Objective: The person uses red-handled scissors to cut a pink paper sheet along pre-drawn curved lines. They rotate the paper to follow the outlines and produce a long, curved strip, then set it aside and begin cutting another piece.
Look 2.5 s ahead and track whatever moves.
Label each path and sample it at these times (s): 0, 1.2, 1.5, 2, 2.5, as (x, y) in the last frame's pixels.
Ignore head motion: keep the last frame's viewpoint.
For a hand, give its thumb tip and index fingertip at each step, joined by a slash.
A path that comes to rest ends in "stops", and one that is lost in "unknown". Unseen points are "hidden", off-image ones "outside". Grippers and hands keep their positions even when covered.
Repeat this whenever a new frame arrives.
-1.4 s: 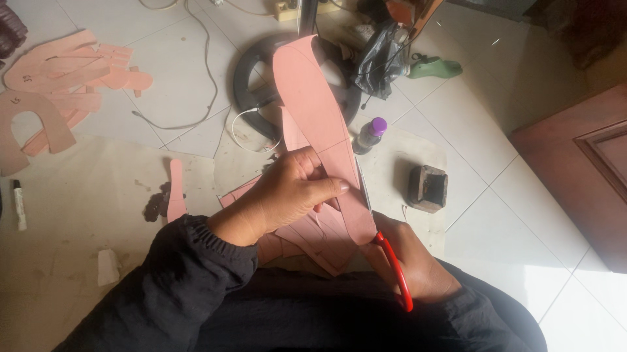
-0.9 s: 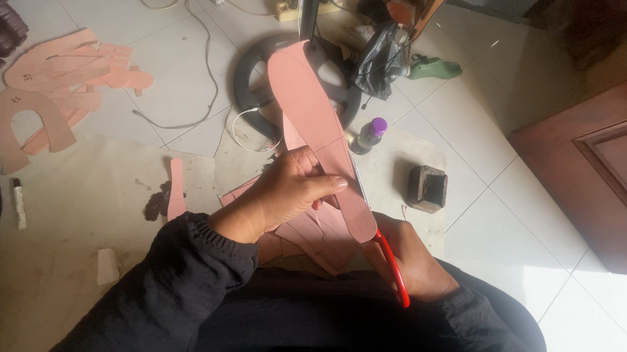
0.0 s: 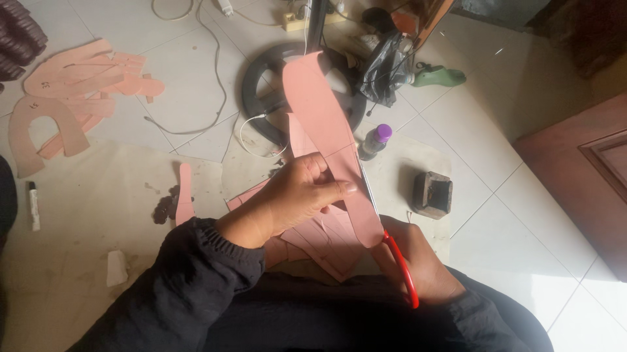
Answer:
red-handled scissors: (384, 233) (390, 243) (388, 241) (383, 241) (389, 254)
long curved pink paper piece: (333, 147) (337, 168) (336, 170) (336, 170) (343, 186)
right hand: (372, 243)/(374, 249) (375, 254)/(365, 234) (373, 258)/(359, 230) (370, 252)/(365, 241) (370, 266)/(360, 244)

